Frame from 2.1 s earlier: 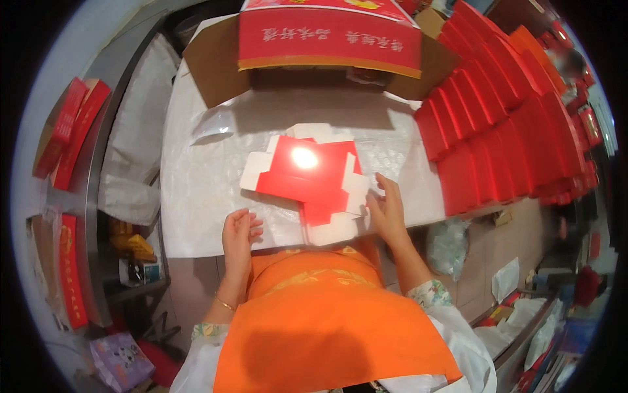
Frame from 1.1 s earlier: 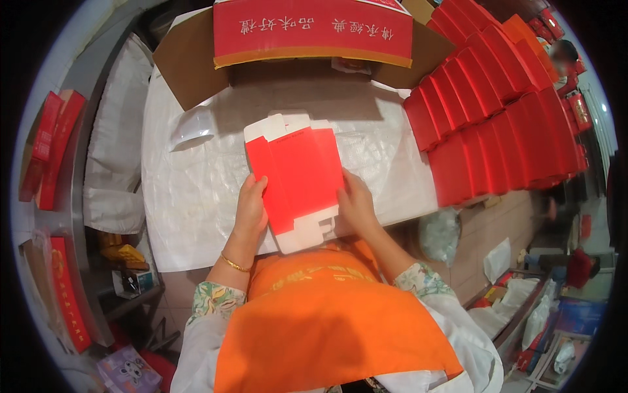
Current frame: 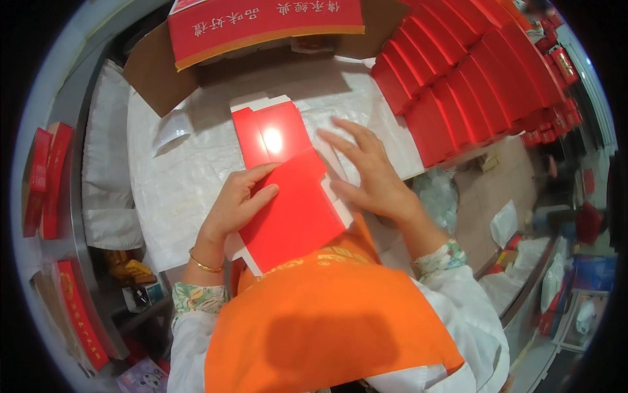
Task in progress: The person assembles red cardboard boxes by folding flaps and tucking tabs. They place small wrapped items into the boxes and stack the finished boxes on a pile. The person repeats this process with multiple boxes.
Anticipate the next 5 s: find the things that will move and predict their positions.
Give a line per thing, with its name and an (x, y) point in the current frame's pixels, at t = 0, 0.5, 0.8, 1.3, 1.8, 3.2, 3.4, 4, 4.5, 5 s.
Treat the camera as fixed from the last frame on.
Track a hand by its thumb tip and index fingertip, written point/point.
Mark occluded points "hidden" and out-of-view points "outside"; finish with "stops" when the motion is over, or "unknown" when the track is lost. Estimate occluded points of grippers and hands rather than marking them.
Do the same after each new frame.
red cardboard box: (290, 211) (306, 228) (273, 209) (275, 149) (279, 155) (304, 196) (308, 205) (307, 172) (303, 168) (305, 196)
left hand: (275, 189)/(284, 169) (306, 252)/(303, 193) (271, 210)/(264, 193) (275, 147)/(270, 147) (279, 159)/(273, 152) (283, 184)/(273, 159) (277, 182)/(281, 172) (270, 117)/(281, 121) (273, 109)/(282, 107) (275, 142)/(283, 142)
right hand: (337, 180)/(327, 135) (342, 201)/(323, 190) (352, 158)/(346, 123) (284, 159)/(308, 127) (294, 152)/(306, 131) (317, 166)/(315, 144) (324, 168)/(324, 168) (316, 110)/(310, 113) (309, 110)/(302, 118) (308, 141)/(303, 141)

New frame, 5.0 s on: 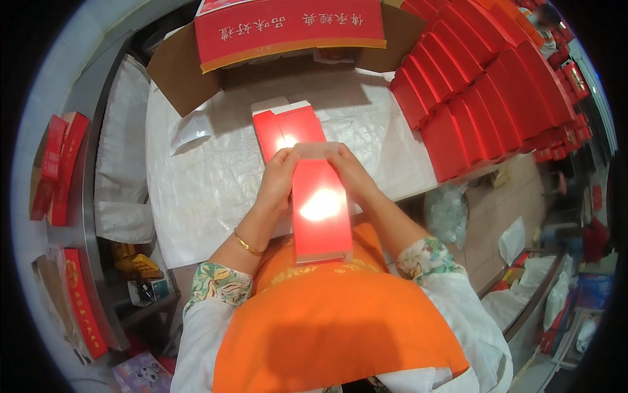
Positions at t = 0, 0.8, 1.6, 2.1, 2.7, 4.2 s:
red cardboard box: (321, 204) (330, 215) (336, 219) (342, 222) (343, 222) (346, 219)
left hand: (295, 150)/(303, 151) (316, 186)/(313, 168) (315, 194)/(323, 168) (325, 199)/(334, 173) (331, 194)/(333, 172) (337, 198)/(325, 146)
right hand: (327, 152)/(322, 151) (338, 180)/(333, 166) (362, 185)/(340, 167) (358, 197)/(351, 171) (357, 191)/(350, 170) (370, 187)/(337, 171)

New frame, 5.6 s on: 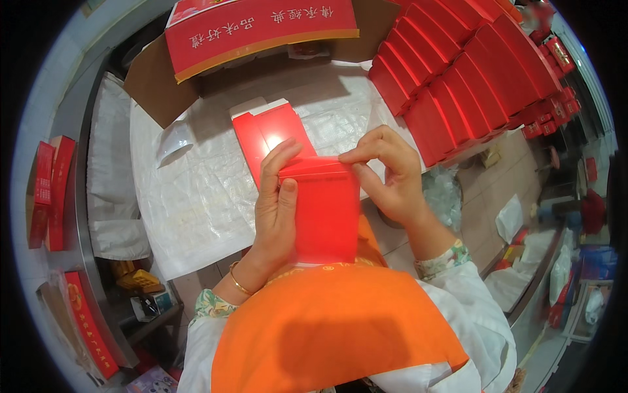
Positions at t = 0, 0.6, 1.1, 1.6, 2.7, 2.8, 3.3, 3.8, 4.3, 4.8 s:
red cardboard box: (325, 210) (325, 212) (325, 179) (314, 170) (248, 196) (257, 189) (267, 195) (272, 198) (280, 215) (288, 217)
wrapped mooncake: hidden hidden hidden hidden hidden hidden hidden (324, 104) (340, 114) (308, 172)
left hand: (291, 178)/(299, 151) (294, 185)/(305, 168) (281, 158)/(284, 129) (313, 200)/(305, 174) (228, 195)/(253, 170) (232, 189)/(262, 169) (242, 192)/(265, 177) (255, 179)/(289, 173) (291, 182)/(303, 177) (292, 173)/(310, 163)
right hand: (358, 166)/(349, 158) (357, 177)/(354, 169) (341, 131)/(327, 130) (333, 151)/(308, 157) (309, 52)/(314, 36) (306, 51)/(311, 34) (302, 53)/(311, 34) (328, 104)/(341, 88) (348, 130)/(350, 101) (317, 183)/(307, 151)

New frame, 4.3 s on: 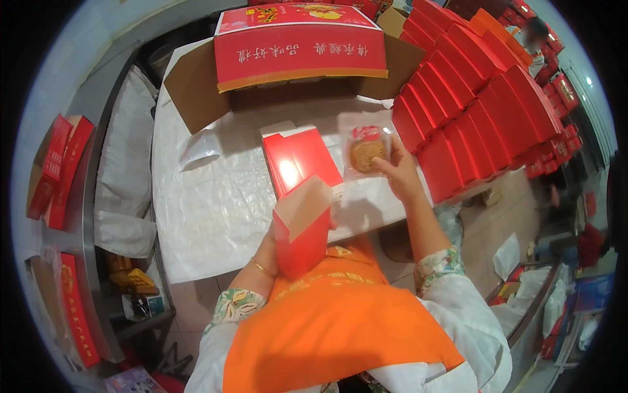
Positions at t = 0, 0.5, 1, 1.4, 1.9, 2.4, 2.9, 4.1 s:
red cardboard box: (302, 234) (310, 236) (314, 235) (301, 224) (263, 204) (227, 209) (253, 189) (246, 192)
wrapped mooncake: (366, 147) (341, 195) (323, 202) (301, 210) hidden hidden hidden hidden
left hand: (317, 204)/(327, 201) (320, 196)/(335, 189) (304, 226)/(306, 207) (304, 235)/(285, 207) (260, 213)/(233, 190) (212, 211)/(201, 201) (236, 204)/(220, 178) (218, 185)/(228, 185)
right hand: (372, 163)/(375, 137) (347, 207)/(344, 177) (343, 208)/(332, 182) (322, 208)/(314, 195) (292, 184)/(278, 153) (279, 218)/(269, 203) (287, 198)/(282, 172) (254, 174)/(246, 168)

